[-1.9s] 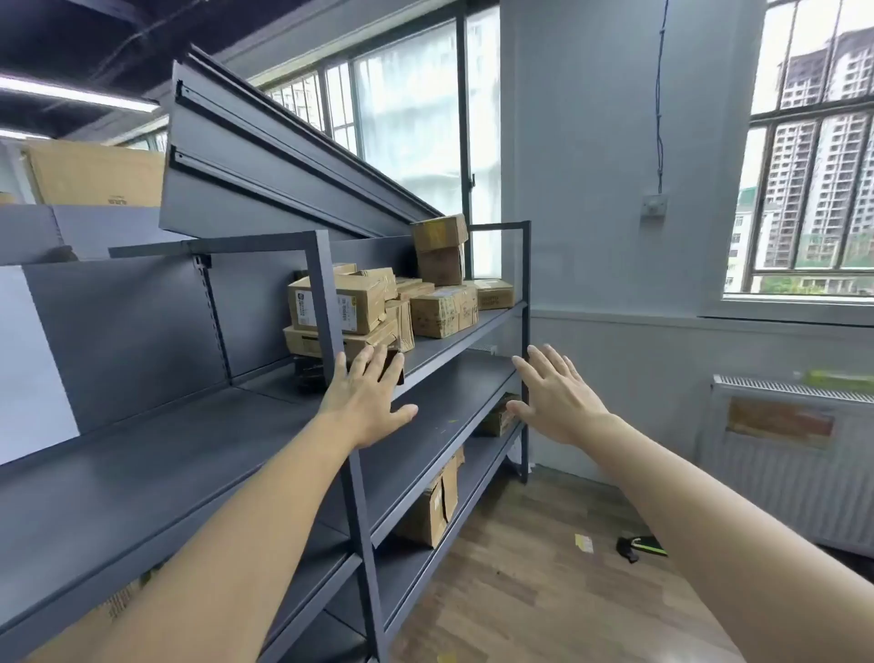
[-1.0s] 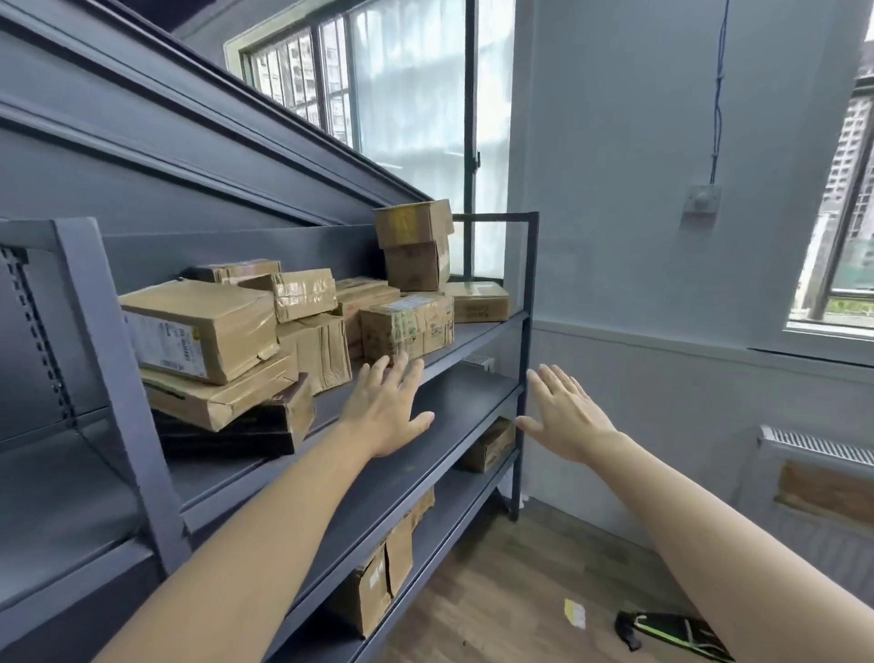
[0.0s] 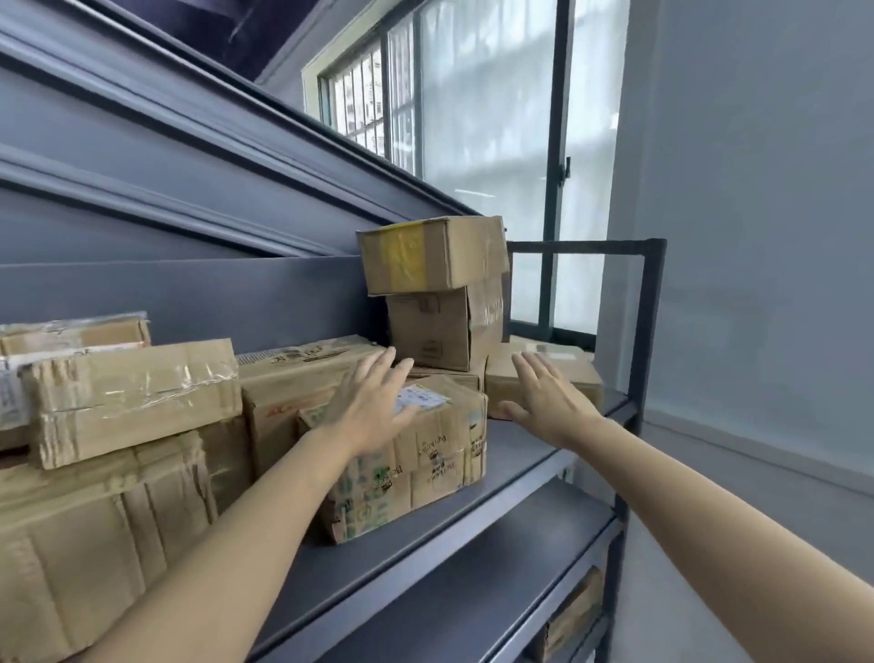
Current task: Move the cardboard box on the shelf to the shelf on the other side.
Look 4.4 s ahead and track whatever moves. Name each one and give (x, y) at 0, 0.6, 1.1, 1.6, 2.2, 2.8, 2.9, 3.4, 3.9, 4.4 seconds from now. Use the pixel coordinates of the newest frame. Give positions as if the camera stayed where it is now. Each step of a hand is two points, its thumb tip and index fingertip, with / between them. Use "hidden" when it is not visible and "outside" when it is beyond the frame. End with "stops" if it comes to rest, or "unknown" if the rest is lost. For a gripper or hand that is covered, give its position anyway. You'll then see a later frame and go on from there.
cardboard box with yellow tape: (433, 254) (433, 254) (433, 254) (428, 245) (402, 239) (354, 373) (374, 371) (407, 361) (407, 368) (401, 375)
tall cardboard box with barcode: (445, 325) (445, 325) (445, 325) (437, 322) (435, 325) (454, 296) (454, 275) (439, 201) (390, 253) (387, 253)
left hand: (417, 393)/(409, 347) (367, 387)/(345, 374) (386, 342)/(346, 313) (449, 254)/(381, 228) (370, 257)/(338, 226) (296, 384)/(267, 354) (336, 390)/(292, 364) (370, 396)/(322, 373) (385, 364)/(303, 321) (390, 390)/(310, 366)
right hand: (499, 397)/(515, 345) (455, 378)/(440, 366) (479, 317)/(477, 304) (498, 259)/(490, 268) (485, 297)/(487, 290) (493, 276)/(499, 274) (499, 263)/(500, 269) (508, 203)/(507, 213) (479, 250)/(475, 237) (498, 332)/(489, 309)

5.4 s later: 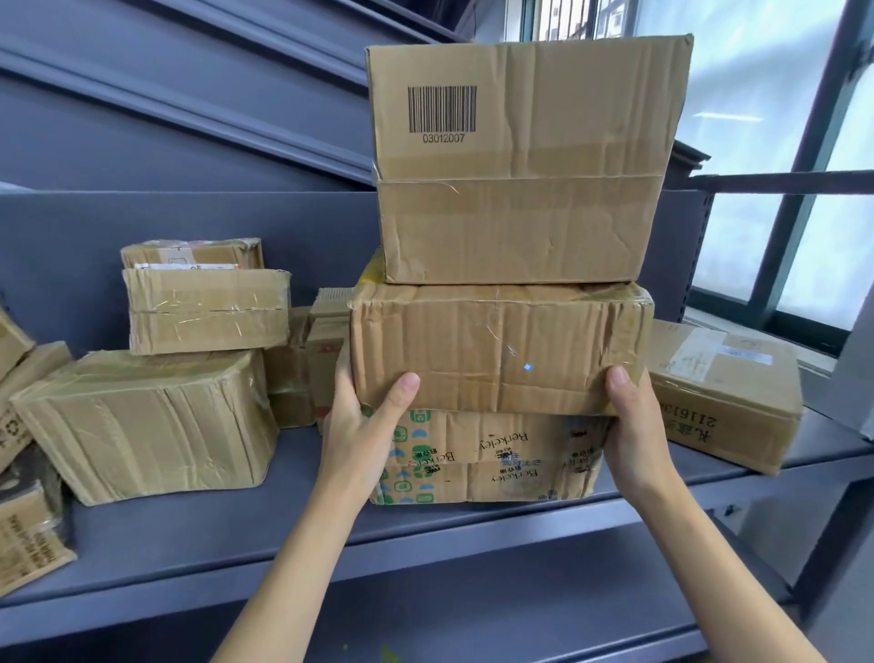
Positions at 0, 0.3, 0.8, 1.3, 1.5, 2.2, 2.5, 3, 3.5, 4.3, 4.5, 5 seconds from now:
Berkeley box with green icons: (485, 455) (450, 463) (231, 630) outside outside outside outside outside outside outside stops
cardboard box with yellow tape: (500, 347) (463, 344) (228, 430) outside outside outside outside outside outside outside stops
tall cardboard box with barcode: (522, 164) (476, 145) (179, 176) outside outside hidden outside outside outside outside stops
left hand: (418, 376)/(370, 329) (368, 390)/(315, 334) outside unknown
right hand: (604, 370)/(589, 330) (572, 370)/(547, 323) (350, 500)/(319, 401) unknown

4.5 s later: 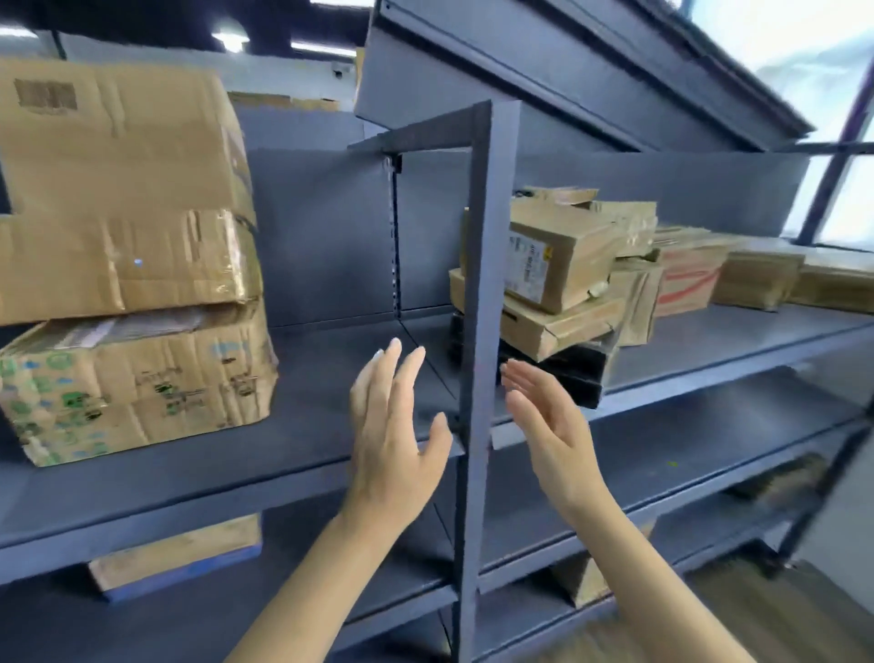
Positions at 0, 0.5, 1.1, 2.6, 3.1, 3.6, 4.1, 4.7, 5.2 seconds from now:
cardboard box with large white shipping label: (553, 253) (553, 253) (553, 253) (630, 265) (728, 265) (813, 330) (568, 441) outside outside
flat tan box with black print: (546, 320) (546, 320) (533, 364) (579, 364) (677, 371) (731, 448) (531, 588) outside outside
black Pure Focus box: (560, 366) (560, 366) (560, 366) (619, 392) (689, 405) (753, 507) outside outside outside
left hand: (438, 407)/(423, 343) (632, 343)/(603, 281) (576, 272)/(504, 246) (602, 311)/(554, 299) (649, 325)/(599, 303) (693, 414)/(641, 380) outside/(391, 574) unknown
right hand: (501, 388)/(500, 359) (697, 351)/(695, 328) (629, 269)/(616, 252) (733, 308)/(697, 295) (816, 327)/(776, 316) outside (757, 560)/(685, 552) (5, 621)/outside outside

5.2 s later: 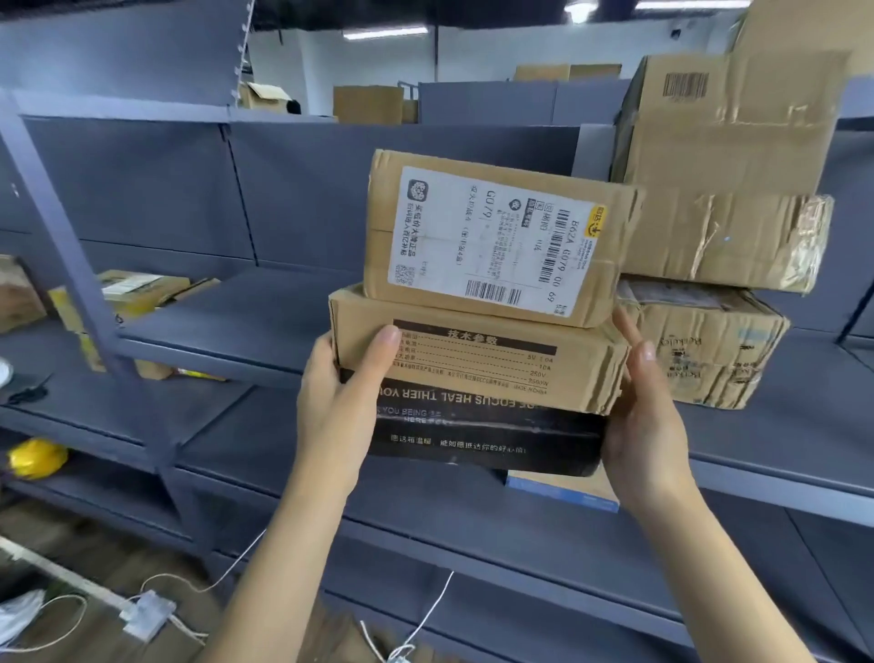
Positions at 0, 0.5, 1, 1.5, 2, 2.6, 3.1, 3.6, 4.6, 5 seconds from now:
flat tan box with black print: (478, 353) (460, 252) (451, 234) (428, 253) (428, 253) hidden hidden hidden hidden hidden
black Pure Focus box: (485, 431) (464, 314) (453, 297) (388, 301) (364, 300) hidden hidden hidden hidden hidden
left hand: (397, 330)/(381, 324) (409, 260)/(395, 250) (426, 272)/(401, 242) (365, 301)/(354, 274) (492, 351)/(501, 301) outside outside outside outside outside
right hand: (639, 341)/(608, 296) (520, 268)/(535, 234) (502, 268)/(544, 245) (429, 319)/(474, 289) (567, 364)/(613, 330) outside unknown

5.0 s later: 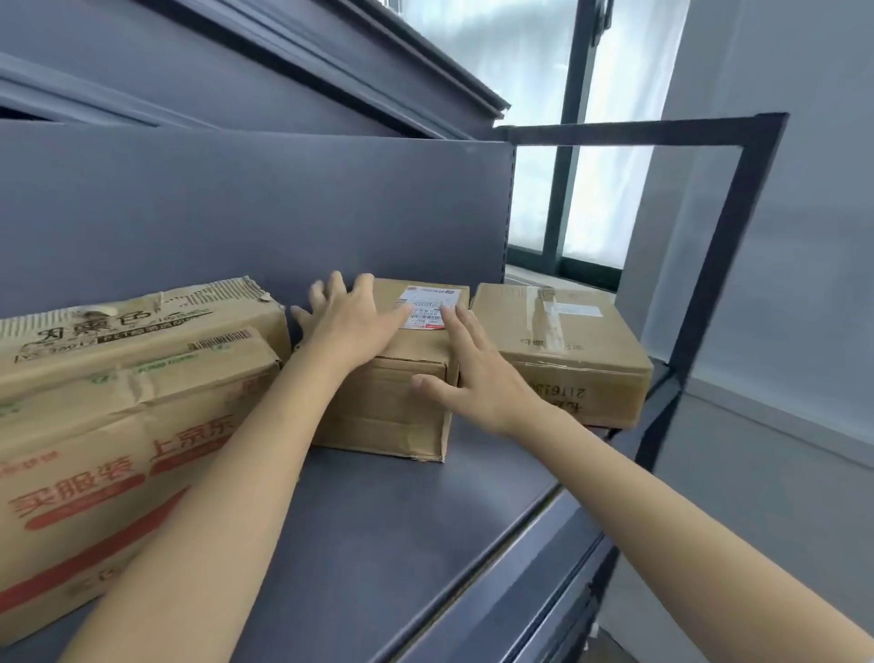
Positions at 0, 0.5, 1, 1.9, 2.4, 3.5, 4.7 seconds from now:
oblong brown box with small shipping label: (389, 369) (399, 313) (532, 286) (512, 294) (512, 294) (512, 294) (536, 292)
wide cardboard box marked 21161306: (560, 351) (560, 351) (560, 351) (560, 351) (560, 351) (560, 351) (552, 377)
cardboard box with red print: (123, 478) (123, 478) (123, 478) (173, 458) (279, 439) (551, 191) (549, 196)
left hand: (406, 304)/(368, 278) (398, 241)/(345, 246) (511, 215)/(479, 210) (166, 401)/(72, 380) (256, 391)/(205, 346) (476, 148)/(462, 143) (468, 294)/(463, 309)
right hand: (410, 373)/(444, 299) (400, 306)/(451, 241) (552, 260)/(584, 219) (234, 422)/(254, 339) (356, 370)/(358, 328) (623, 149)/(601, 165) (607, 344)/(594, 328)

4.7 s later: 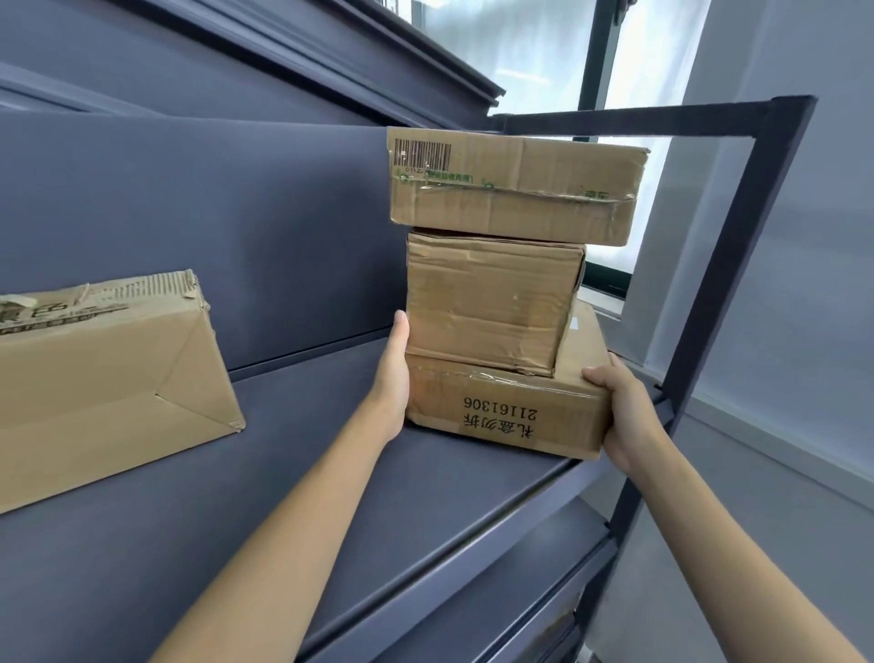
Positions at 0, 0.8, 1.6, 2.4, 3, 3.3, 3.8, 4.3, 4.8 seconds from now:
oblong brown box with small shipping label: (492, 301) (360, 378) hidden hidden hidden hidden hidden hidden hidden
wide cardboard box marked 21161306: (508, 401) (409, 515) hidden hidden hidden hidden hidden hidden hidden
cardboard box with red print: (513, 187) (371, 143) hidden hidden hidden hidden hidden hidden hidden
left hand: (407, 300)/(424, 314) (173, 449)/(254, 420) unknown
right hand: (580, 367)/(573, 345) (516, 455)/(480, 411) unknown

